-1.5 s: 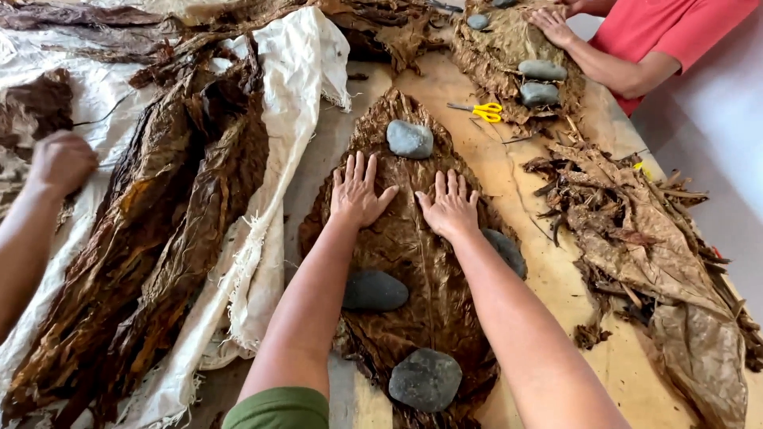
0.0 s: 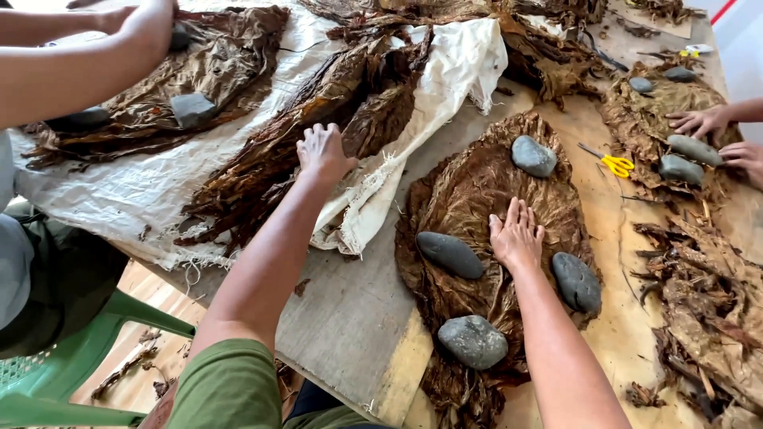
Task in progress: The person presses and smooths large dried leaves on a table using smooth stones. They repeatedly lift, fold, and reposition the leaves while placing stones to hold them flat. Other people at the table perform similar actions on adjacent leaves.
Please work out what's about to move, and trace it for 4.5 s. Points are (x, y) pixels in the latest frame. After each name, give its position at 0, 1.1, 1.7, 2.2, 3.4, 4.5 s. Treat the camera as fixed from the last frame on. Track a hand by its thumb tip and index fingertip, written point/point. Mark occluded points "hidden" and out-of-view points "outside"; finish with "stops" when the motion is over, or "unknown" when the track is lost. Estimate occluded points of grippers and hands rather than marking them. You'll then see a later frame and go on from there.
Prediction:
large dried brown leaf: hidden hidden hidden hidden (263, 68) (359, 81)
left hand: (355, 166)/(334, 137) (279, 31)/(274, 46) (310, 31)/(300, 27) (374, 156)/(359, 135) (330, 36)/(318, 22) (333, 61)/(318, 59)

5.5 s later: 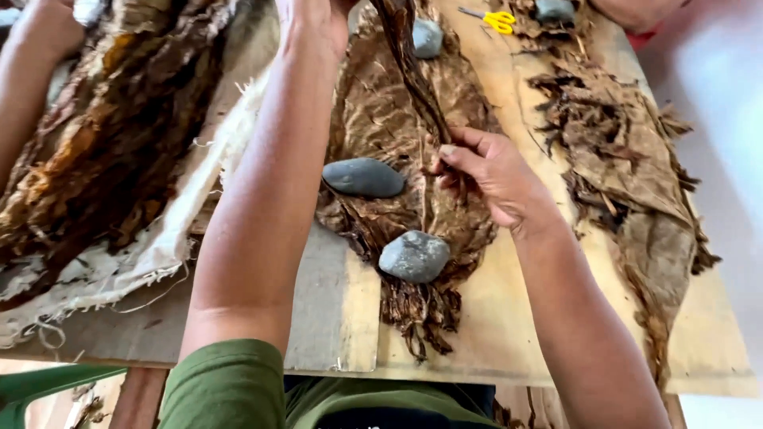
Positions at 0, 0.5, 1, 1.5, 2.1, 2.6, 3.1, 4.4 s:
large dried brown leaf: (408, 62) (383, 91) (394, 86) (367, 93) (456, 91) (476, 97) (508, 117) (431, 145)
right hand: (441, 157)/(436, 145) (565, 127)/(523, 127) (569, 136)/(558, 134) (528, 137)/(531, 126) (560, 198)/(568, 171) (508, 99)/(511, 98) (579, 72)/(594, 71) (450, 150)/(461, 145)

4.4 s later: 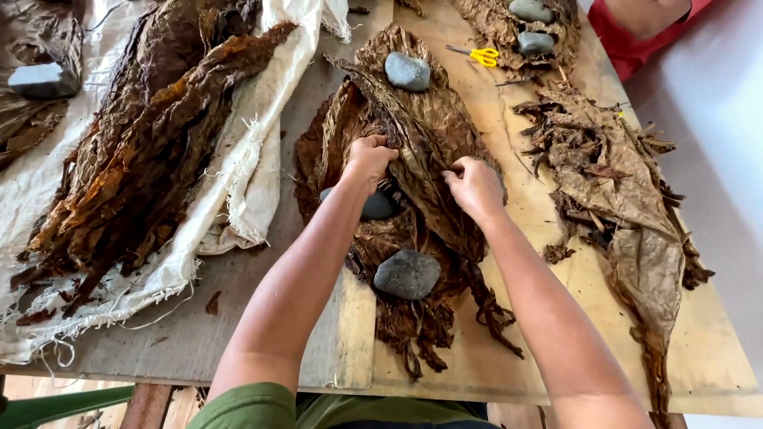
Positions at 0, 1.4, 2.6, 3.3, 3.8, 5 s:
large dried brown leaf: (423, 173) (416, 174) (403, 93) (419, 86) (430, 94) (434, 157)
left hand: (392, 152)/(386, 141) (353, 161)/(354, 157) (369, 16)/(377, 15) (353, 8)/(356, 5) (328, 4)/(347, 12) (373, 117)/(377, 121)
right hand: (441, 177)/(452, 172) (463, 158)/(465, 158) (404, 4)/(407, 0) outside (520, 6)/(518, 5) (489, 144)/(478, 149)

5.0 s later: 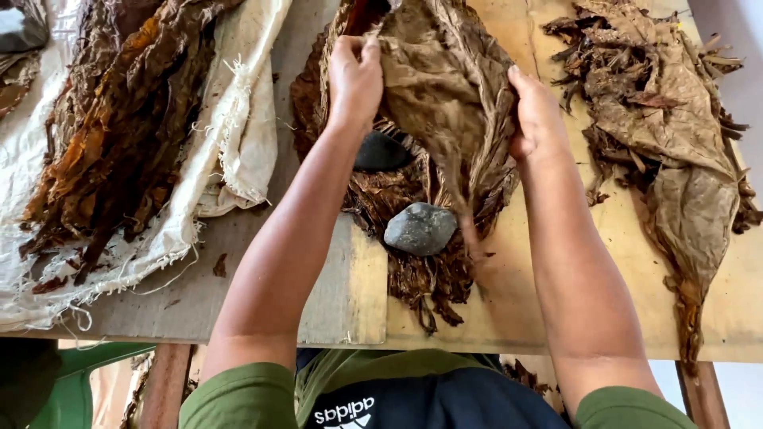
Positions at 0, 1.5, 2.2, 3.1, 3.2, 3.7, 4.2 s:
large dried brown leaf: (444, 89) (425, 125) (423, 106) (423, 106) (422, 110) (417, 149) (440, 174)
left hand: (368, 42)/(374, 47) (329, 108)/(321, 116) (354, 40)/(352, 45) (343, 48)/(316, 36) (356, 54)/(329, 27) (372, 142)/(393, 122) (427, 203)/(436, 203)
right hand: (509, 69)/(496, 76) (526, 137)/(534, 132) (500, 50)/(500, 49) (496, 51)/(514, 58) (478, 50)/(492, 38) (430, 103)/(444, 125) (467, 254)/(468, 222)

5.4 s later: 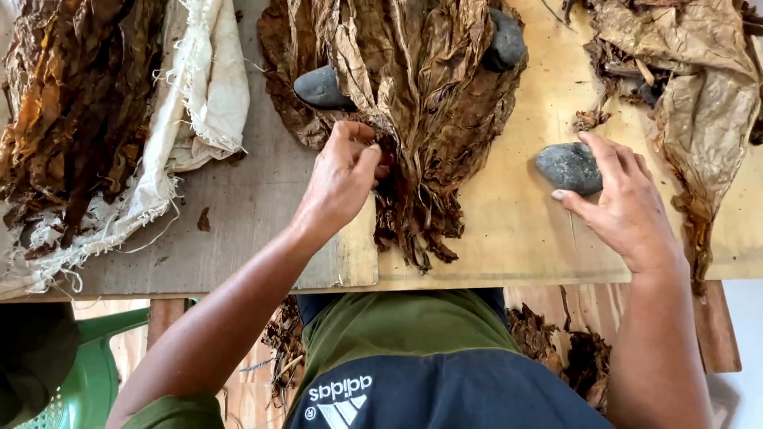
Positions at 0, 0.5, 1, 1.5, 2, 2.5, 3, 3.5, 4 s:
large dried brown leaf: (411, 72) (413, 43) (411, 19) outside (404, 45) (401, 42) (401, 39) (406, 17) (393, 21)
dark gray oval stone: (505, 40) (505, 40) (505, 40) (505, 40) (505, 40) (505, 40) (505, 40) (498, 22) (532, 19)
left hand: (377, 147)/(373, 139) (394, 117)/(387, 90) (419, 74)/(391, 78) outside (379, 99)/(367, 97) (351, 112)/(334, 113) (354, 111)/(336, 43) (441, 68)/(429, 32) (442, 72)/(423, 36)
right hand: (557, 199)/(582, 136) (453, 116)/(434, 127) (423, 75)/(436, 71) outside (467, 86)/(479, 90) (482, 87)/(492, 89) (472, 105)/(484, 98) (499, 53)/(514, 22) (519, 49)/(555, 2)

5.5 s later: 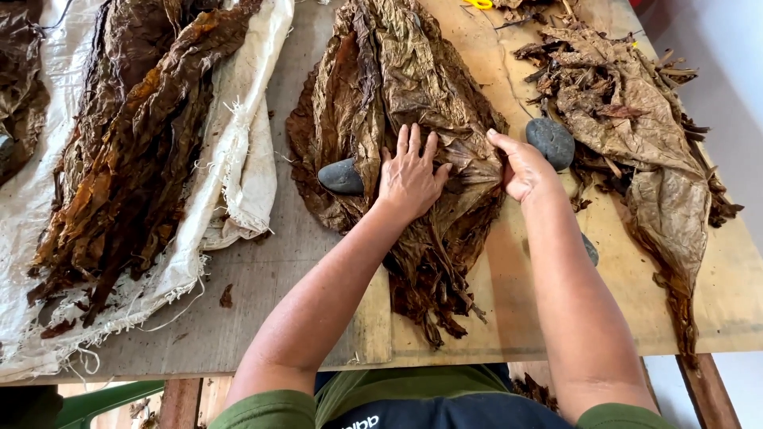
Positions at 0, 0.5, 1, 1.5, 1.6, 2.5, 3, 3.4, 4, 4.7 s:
left hand: (450, 166)/(432, 137) (464, 184)/(431, 137) (475, 156)/(462, 124) (471, 176)/(445, 118) (469, 176)/(448, 116) (476, 173)/(455, 124) (476, 172)/(459, 124) (488, 188)/(457, 122) (486, 200)/(438, 126) (462, 175)/(449, 122)
right hand: (484, 133)/(487, 136) (503, 153)/(512, 154) (477, 116)/(482, 119) (461, 110)/(474, 117) (469, 108)/(474, 109) (455, 87)/(463, 85) (471, 86)/(480, 94) (483, 88)/(486, 84) (451, 126)/(468, 103) (465, 138)/(469, 116)

